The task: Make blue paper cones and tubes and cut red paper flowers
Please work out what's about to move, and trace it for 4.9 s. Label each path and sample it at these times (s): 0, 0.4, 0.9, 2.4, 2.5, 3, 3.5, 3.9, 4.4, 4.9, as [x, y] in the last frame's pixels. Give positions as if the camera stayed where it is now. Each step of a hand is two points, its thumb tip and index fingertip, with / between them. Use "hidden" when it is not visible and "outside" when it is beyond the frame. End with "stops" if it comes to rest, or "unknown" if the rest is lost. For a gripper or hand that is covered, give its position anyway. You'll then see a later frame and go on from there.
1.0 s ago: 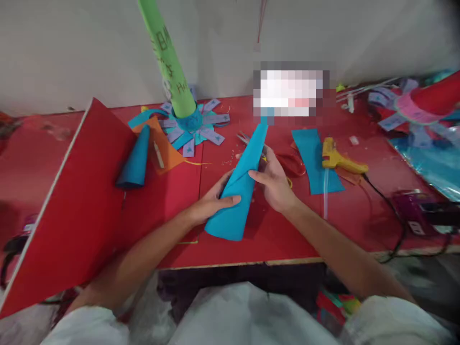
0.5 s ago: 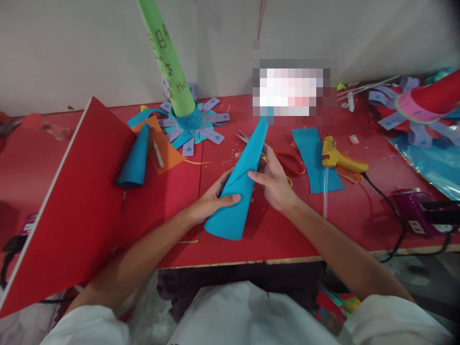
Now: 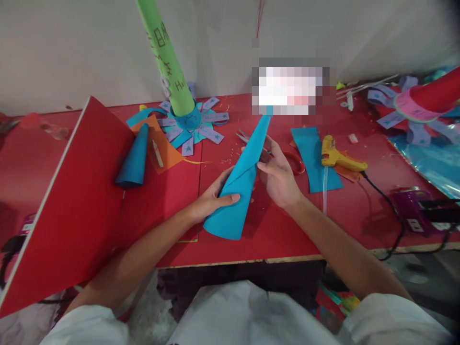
large blue paper cone: [239, 182] [237, 184] [236, 183] [236, 182] [236, 177] [216, 159] [216, 174] [215, 176] [226, 188] [227, 193]
left hand: [241, 196]/[239, 166] [241, 195]/[239, 167] [240, 193]/[238, 166] [239, 191]/[237, 166] [237, 189]/[233, 164] [225, 178]/[220, 160] [195, 153]/[206, 145] [199, 156]/[205, 149] [207, 163]/[216, 158] [201, 156]/[211, 148]
right hand: [256, 162]/[260, 138] [276, 151]/[277, 151] [270, 149]/[265, 153] [279, 151]/[271, 160] [277, 150]/[271, 162] [228, 191]/[229, 155] [236, 185]/[225, 164] [235, 186]/[226, 166] [237, 189]/[224, 162] [236, 193]/[221, 166]

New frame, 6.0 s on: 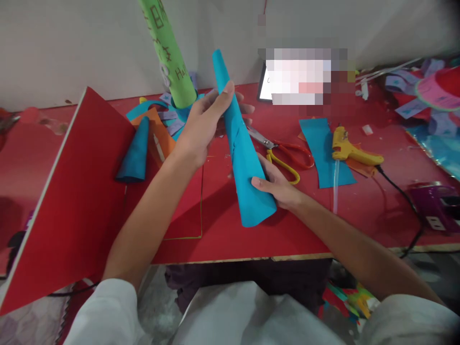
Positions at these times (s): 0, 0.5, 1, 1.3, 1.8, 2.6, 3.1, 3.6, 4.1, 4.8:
large blue paper cone: [243, 153] [257, 171] [261, 162] [261, 158] [257, 155] [263, 152] [258, 141] [255, 129] [244, 125] [246, 111]
left hand: [233, 80]/[242, 101] [252, 114]/[253, 111] [269, 116]/[265, 123] [271, 112]/[263, 118] [269, 106]/[257, 119] [281, 133]/[266, 131] [278, 137]/[266, 132] [274, 140]/[267, 131] [268, 116]/[257, 117] [206, 71]/[208, 102]
right hand: [250, 178]/[239, 153] [262, 162]/[243, 152] [280, 156]/[242, 163] [272, 157]/[245, 163] [275, 154]/[243, 159] [270, 161]/[249, 160] [260, 164]/[249, 145] [267, 154]/[247, 146] [257, 156]/[247, 146] [267, 144]/[268, 139]

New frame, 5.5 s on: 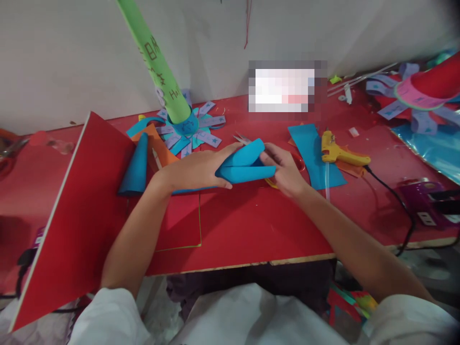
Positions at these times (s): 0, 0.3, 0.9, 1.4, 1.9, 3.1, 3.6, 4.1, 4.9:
large blue paper cone: [234, 170] [236, 161] [236, 175] [224, 162] [213, 150] [182, 115] [193, 123] stops
scissors with yellow and red handles: [267, 161] [267, 161] [267, 161] [267, 161] [267, 158] [255, 165] [258, 165] stops
left hand: [232, 187]/[244, 144] [252, 172]/[248, 132] [255, 163]/[251, 142] [242, 148]/[233, 133] [231, 140]/[223, 118] [203, 124]/[191, 101] [209, 136]/[201, 112] [211, 137]/[202, 112] [211, 136]/[206, 111]
right hand: [260, 152]/[252, 152] [271, 148]/[258, 134] [262, 153]/[262, 134] [263, 148]/[265, 141] [275, 171]/[273, 149] [251, 185]/[268, 171] [255, 184]/[267, 173] [256, 179]/[274, 174] [256, 178]/[282, 173]

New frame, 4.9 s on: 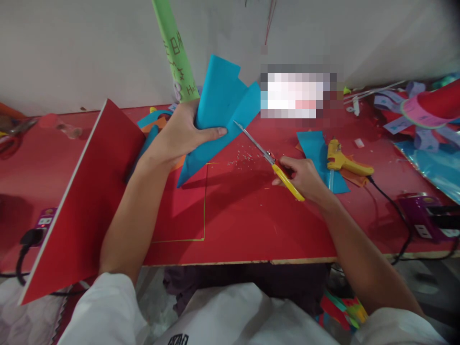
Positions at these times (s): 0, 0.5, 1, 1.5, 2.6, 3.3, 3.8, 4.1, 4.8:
large blue paper cone: [212, 119] [212, 119] [216, 124] [218, 130] [219, 140] [218, 150] [219, 152] [220, 152] [223, 160]
left hand: [228, 132]/[223, 108] [230, 132]/[226, 110] [233, 135]/[227, 115] [235, 139]/[229, 118] [238, 144]/[236, 125] [238, 152]/[239, 128] [240, 151]/[240, 130] [242, 150]/[240, 130] [249, 156]/[247, 135]
right hand: [264, 177]/[289, 175] [265, 177]/[293, 174] [263, 181]/[282, 174] [263, 177]/[290, 175] [263, 178]/[285, 175] [263, 180]/[280, 177] [261, 183]/[272, 172] [264, 183]/[271, 172] [259, 185]/[269, 175]

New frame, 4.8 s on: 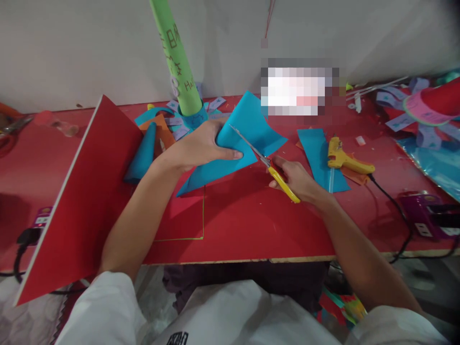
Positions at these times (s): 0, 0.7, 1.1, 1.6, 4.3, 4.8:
large blue paper cone: [221, 158] [221, 161] [223, 166] hidden [228, 134] [222, 121]
scissors with yellow and red handles: [270, 167] [270, 165] [269, 166] [269, 164] [291, 151] hidden
left hand: [248, 154]/[246, 133] [250, 155]/[248, 139] [252, 163]/[252, 143] unknown
right hand: [259, 183]/[269, 173] [260, 180]/[279, 174] [259, 182]/[270, 173] [260, 178]/[285, 176] [278, 155]/[281, 160] unknown

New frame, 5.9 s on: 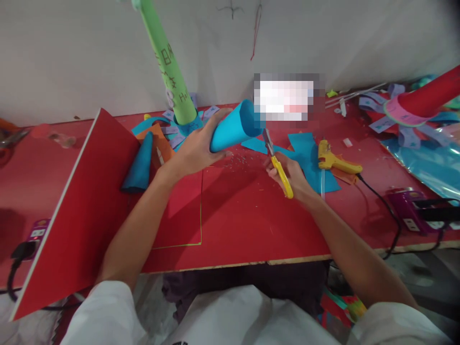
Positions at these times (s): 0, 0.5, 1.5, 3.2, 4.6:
large blue paper cone: [233, 128] [228, 132] [227, 132] [224, 123] [222, 123]
left hand: [235, 156]/[229, 111] [229, 162]/[224, 122] [226, 153]/[225, 119] [226, 130]/[224, 121] [234, 140]/[221, 115]
right hand: [263, 168]/[270, 170] [260, 171]/[270, 169] [266, 165]/[275, 171] [273, 162]/[271, 165] unknown

